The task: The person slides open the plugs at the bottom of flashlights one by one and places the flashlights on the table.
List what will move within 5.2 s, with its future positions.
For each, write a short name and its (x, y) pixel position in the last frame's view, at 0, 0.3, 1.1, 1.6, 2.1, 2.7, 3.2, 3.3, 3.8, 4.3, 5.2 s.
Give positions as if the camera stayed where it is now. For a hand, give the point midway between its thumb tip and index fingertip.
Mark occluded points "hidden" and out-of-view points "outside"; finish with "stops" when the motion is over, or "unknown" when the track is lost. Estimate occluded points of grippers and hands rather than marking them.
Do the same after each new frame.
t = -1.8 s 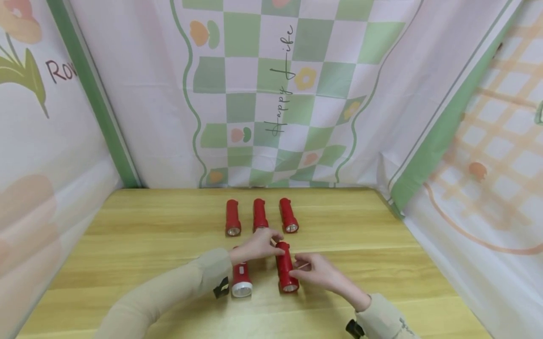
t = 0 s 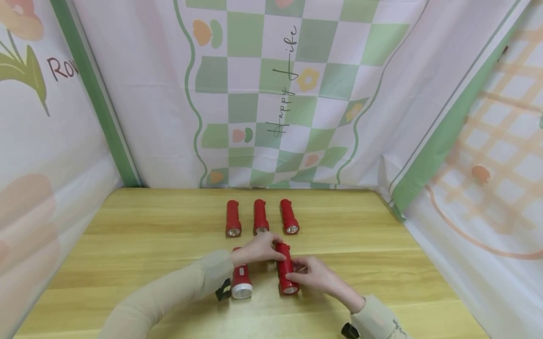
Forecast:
red flashlight: (287, 269) (287, 270) (287, 269) (288, 264) (290, 257) (290, 250) (291, 246) (291, 246) (291, 247) (292, 247) (295, 249)
left hand: (296, 254) (296, 253) (298, 253) (297, 246) (298, 240) (297, 233) (297, 228) (297, 229) (296, 228) (296, 228) (293, 233)
right hand: (297, 271) (298, 271) (298, 270) (299, 263) (300, 255) (301, 246) (302, 241) (302, 241) (302, 242) (303, 243) (307, 246)

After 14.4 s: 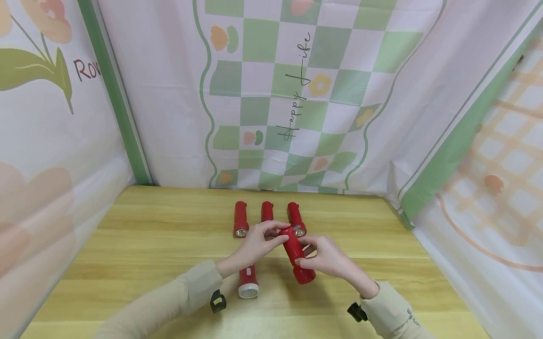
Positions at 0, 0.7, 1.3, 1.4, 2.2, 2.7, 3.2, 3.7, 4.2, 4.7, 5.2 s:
red flashlight: (296, 254) (297, 260) (296, 262) (296, 263) (296, 266) (296, 267) stops
left hand: (300, 232) (301, 236) (302, 239) (303, 239) (304, 241) (304, 242) (305, 243) stops
right hand: (306, 253) (305, 257) (305, 261) (305, 262) (306, 265) stops

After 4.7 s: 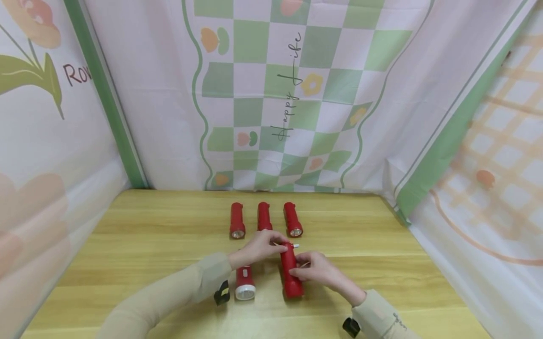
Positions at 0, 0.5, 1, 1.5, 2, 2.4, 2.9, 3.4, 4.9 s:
left hand: (301, 245) (300, 247) (298, 249) (298, 250) (298, 250) (299, 251) (299, 251) (298, 251) (260, 210)
right hand: (301, 269) (302, 267) (302, 267) (302, 268) (303, 268) (304, 268) (304, 268) (306, 267) (305, 240)

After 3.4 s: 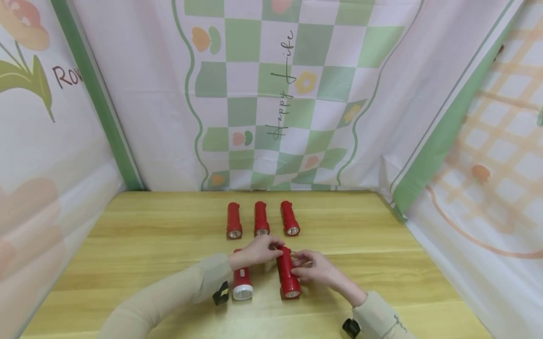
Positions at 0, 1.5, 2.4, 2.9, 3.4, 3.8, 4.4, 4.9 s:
left hand: (295, 249) (256, 209) (239, 202) stops
right hand: (303, 265) (302, 239) (292, 226) (285, 221) (278, 217) (272, 218) (265, 218) (259, 217)

